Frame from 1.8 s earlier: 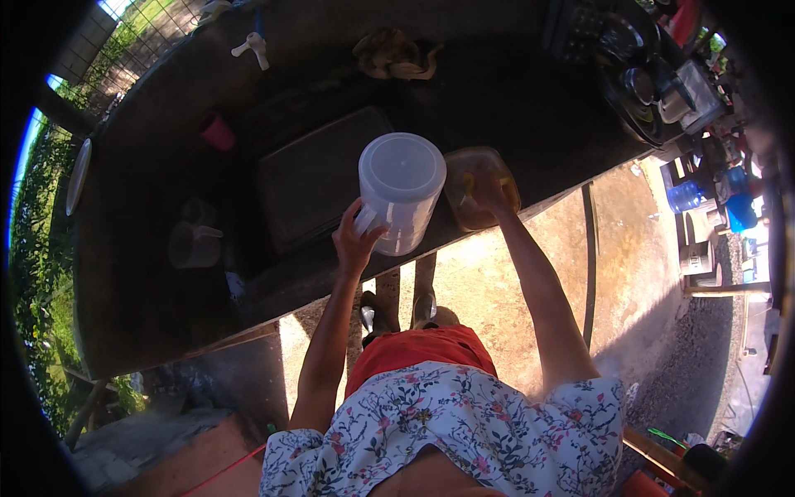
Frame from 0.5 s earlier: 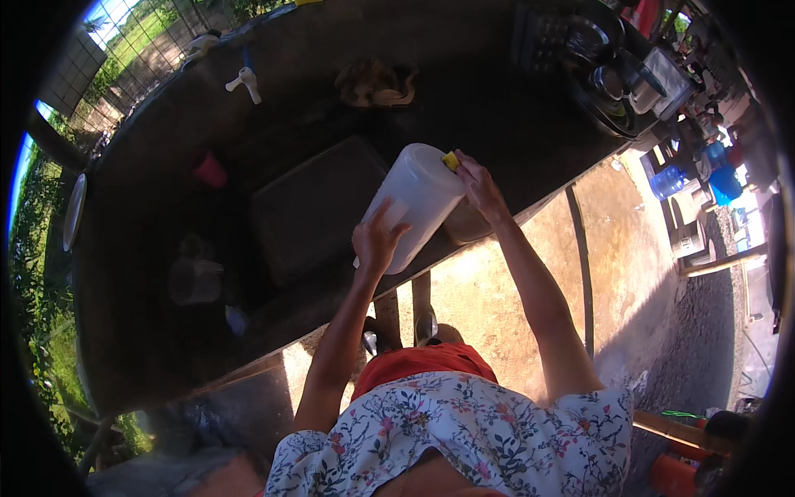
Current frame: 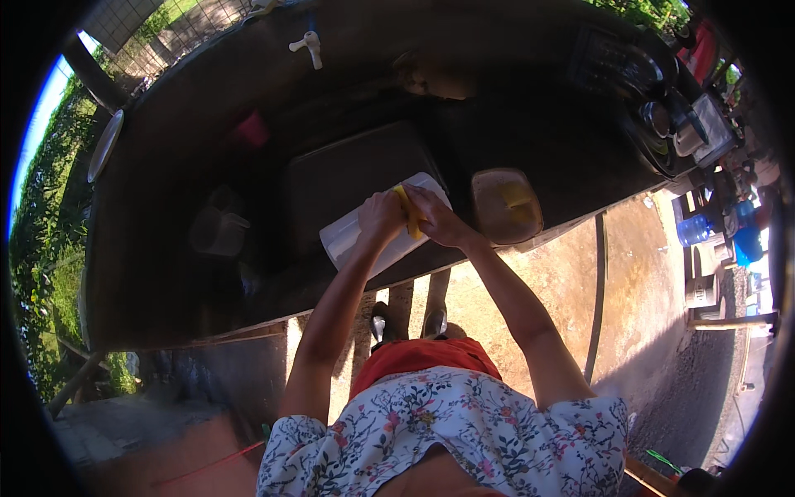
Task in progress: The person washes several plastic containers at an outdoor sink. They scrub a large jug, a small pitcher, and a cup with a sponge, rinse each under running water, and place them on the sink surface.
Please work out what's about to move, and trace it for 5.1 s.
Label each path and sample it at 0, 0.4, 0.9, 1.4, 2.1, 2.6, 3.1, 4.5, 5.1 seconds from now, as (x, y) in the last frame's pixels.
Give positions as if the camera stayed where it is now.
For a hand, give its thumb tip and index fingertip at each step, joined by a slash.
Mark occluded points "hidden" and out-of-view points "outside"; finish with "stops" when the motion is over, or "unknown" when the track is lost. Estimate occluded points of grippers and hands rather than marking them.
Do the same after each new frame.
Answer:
large translucent plastic jug: (383, 229) (383, 235) (391, 217) (388, 218) (389, 215) (395, 234) (400, 228) (396, 220) (393, 227)
yellow and green sponge: (407, 209) (404, 203) (337, 214) (404, 196) (352, 229) (403, 192) (353, 195) (346, 201) (394, 199)
left hand: (408, 218)/(397, 207) (363, 238)/(340, 215) (364, 234)/(366, 209) (367, 242)/(375, 215) (372, 260)/(372, 247) (370, 281)/(373, 259) (371, 258)/(378, 237) (375, 266)/(376, 248) (370, 253)/(374, 224)
right hand: (413, 216)/(405, 184) (408, 215)/(402, 192) (356, 219)/(339, 207) (392, 208)/(391, 196) (370, 230)/(360, 218) (389, 209)/(390, 197) (375, 188)/(371, 187) (360, 192)/(360, 186) (391, 215)/(395, 184)

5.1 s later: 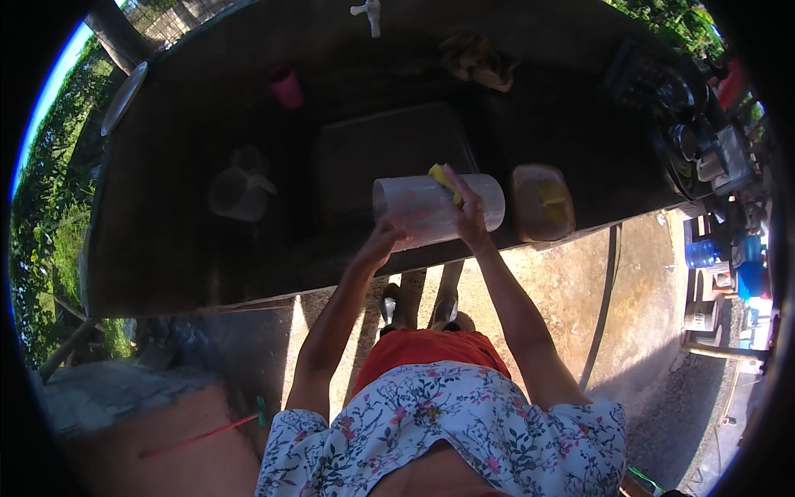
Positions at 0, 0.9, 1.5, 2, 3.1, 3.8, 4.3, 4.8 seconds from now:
large translucent plastic jug: (437, 210) (455, 218) (447, 217) (445, 212) (443, 203) (413, 166) (400, 162) (389, 185)
yellow and green sponge: (445, 181) (431, 186) (442, 172) (417, 205) (422, 214) (460, 229) (419, 174) (438, 181)
left hand: (412, 233)/(417, 204) (422, 268)/(425, 255) (418, 257)/(429, 215) (414, 256)/(423, 221) (438, 244)/(440, 238) (401, 202)/(393, 183) (391, 207)/(389, 199) (359, 203)/(374, 204)
right hand: (440, 197)/(448, 166) (422, 196)/(425, 192) (441, 182)/(440, 170) (423, 219)/(419, 205) (413, 226)/(420, 205) (489, 202)/(474, 196) (428, 166)/(420, 162) (453, 159)/(446, 155)

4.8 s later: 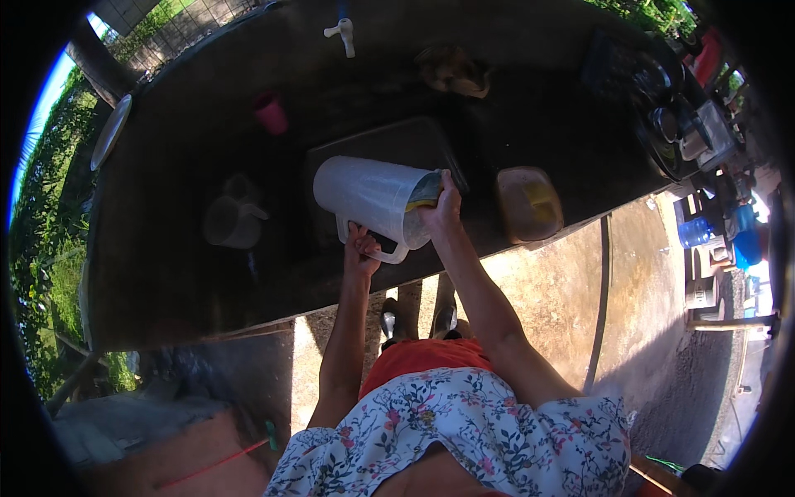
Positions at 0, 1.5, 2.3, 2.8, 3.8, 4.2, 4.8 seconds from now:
large translucent plastic jug: (376, 201) (403, 205) (442, 218) (389, 221) (234, 278) stops
small clear measuring pitcher: (232, 222) (232, 222) (232, 222) (232, 222) (232, 222) (221, 216) (350, 193)
yellow and green sponge: (424, 193) (413, 202) (395, 178) hidden hidden hidden (392, 209)
left hand: (348, 222)/(364, 221) (370, 227)/(379, 232) (410, 244)/(411, 249) (361, 244)/(369, 252) (237, 328)/(272, 302) (234, 335)/(259, 300) (337, 216)/(360, 207)
right hand: (437, 170)/(429, 167) (419, 211)/(409, 208) (414, 229)/(410, 220) (397, 244)/(393, 227) (252, 271)/(238, 274) (246, 232)/(234, 229) (393, 197)/(386, 193)

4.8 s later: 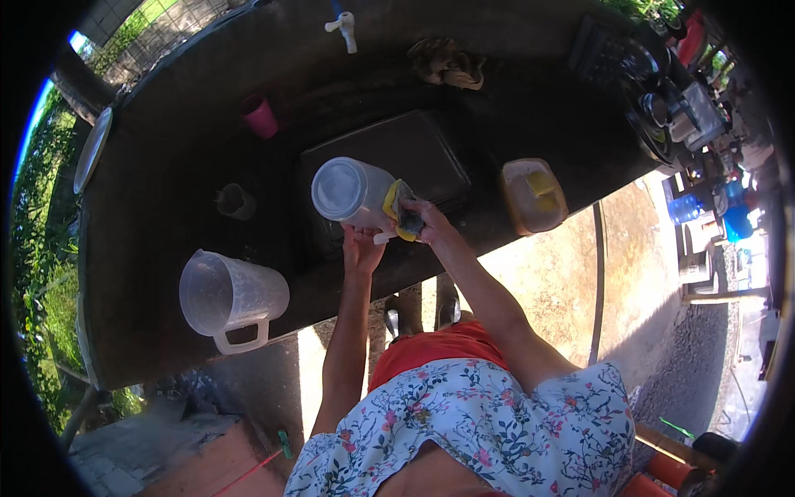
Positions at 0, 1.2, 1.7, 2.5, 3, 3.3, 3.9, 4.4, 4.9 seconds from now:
small clear measuring pitcher: (355, 195) (484, 180) (522, 176) (531, 193) (530, 174) (517, 175) (536, 169) (545, 175) (550, 182)
yellow and green sponge: (402, 210) (524, 190) (548, 165) (539, 155) (555, 152) (544, 175) (553, 166) (565, 180) (540, 196)
left hand: (344, 220)/(366, 209) (455, 185)/(460, 190) (511, 174)/(509, 177) (534, 189)/(535, 189) (534, 205)/(542, 193) (530, 202)/(537, 174) (535, 201)/(553, 185) (550, 226)/(562, 216) (538, 162)/(558, 168)
right hand: (402, 198)/(394, 194) (521, 194)/(518, 185) (553, 172)/(543, 164) (546, 159)/(541, 147) (545, 158)/(546, 149) (539, 160)/(539, 155) (543, 151)/(540, 145) (558, 162)/(558, 156) (542, 189)/(544, 168)

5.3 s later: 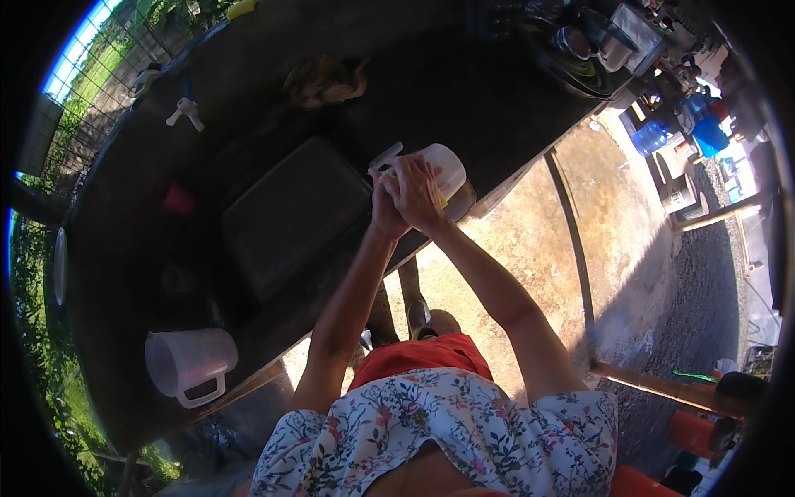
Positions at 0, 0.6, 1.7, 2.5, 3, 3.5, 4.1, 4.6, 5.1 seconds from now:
small clear measuring pitcher: (431, 174) (430, 180) (412, 192) (407, 193) (409, 197) (411, 198) (407, 145) (401, 180) (386, 195)
yellow and green sponge: (435, 198) (407, 180) (421, 179) (415, 186) (461, 171) (429, 199) (416, 170) (438, 169) (413, 214)
left hand: (370, 170)/(418, 157) (432, 206)/(442, 179) (403, 199)/(405, 195) (412, 192)/(413, 185) (402, 203)/(406, 193) (400, 191)/(399, 169) (405, 159)/(369, 162) (380, 190)/(363, 160) (351, 194)/(370, 182)
right hand: (393, 165)/(399, 155) (405, 173)/(406, 170) (423, 196)/(416, 169) (421, 189)/(417, 172) (443, 175)/(446, 162) (436, 214)/(429, 196) (415, 166)/(411, 148) (433, 168)/(432, 151) (413, 232)/(409, 205)

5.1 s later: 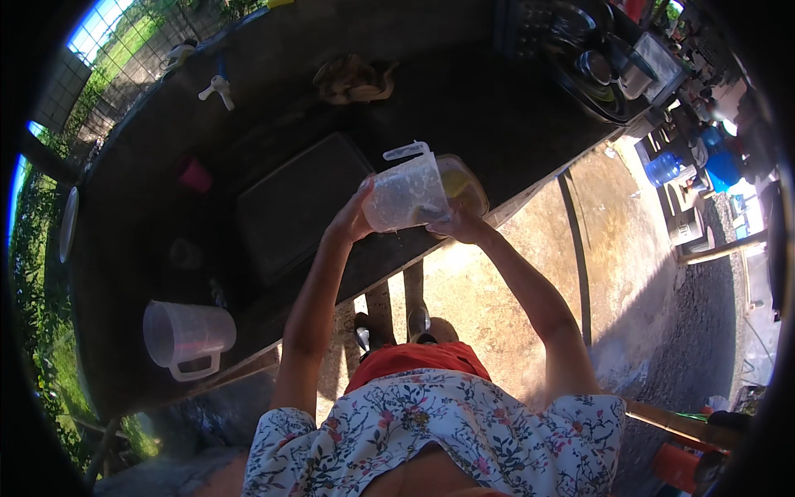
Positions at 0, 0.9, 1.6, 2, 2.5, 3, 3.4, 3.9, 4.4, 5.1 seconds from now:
small clear measuring pitcher: (405, 193) (356, 235) (276, 280) (257, 296) (241, 304) (204, 309) stops
little clear plastic cup: (185, 253) (185, 253) (185, 253) (185, 253) (185, 253) (185, 253) (184, 249) (275, 195) (377, 177) (434, 181)
yellow and green sponge: (429, 214) (336, 251) (269, 296) (241, 316) (234, 315) (205, 320) (221, 263) (432, 186) (441, 201) (464, 192)
left hand: (373, 186)/(390, 179) (316, 248)/(332, 218) (241, 304)/(259, 280) (227, 319)/(238, 297) (218, 333)/(229, 312) (204, 340)/(196, 341) (205, 244)/(201, 241) (265, 205)/(255, 188) (352, 179)/(374, 172) (428, 207)/(432, 203)
right hand: (427, 231)/(425, 205) (349, 234)/(335, 232) (272, 311)/(260, 307) (251, 326)/(242, 320) (223, 327)/(222, 326) (213, 332)/(203, 327) (220, 264)/(214, 251) (423, 193)/(431, 183) (428, 209)/(423, 198) (467, 180)/(457, 173)

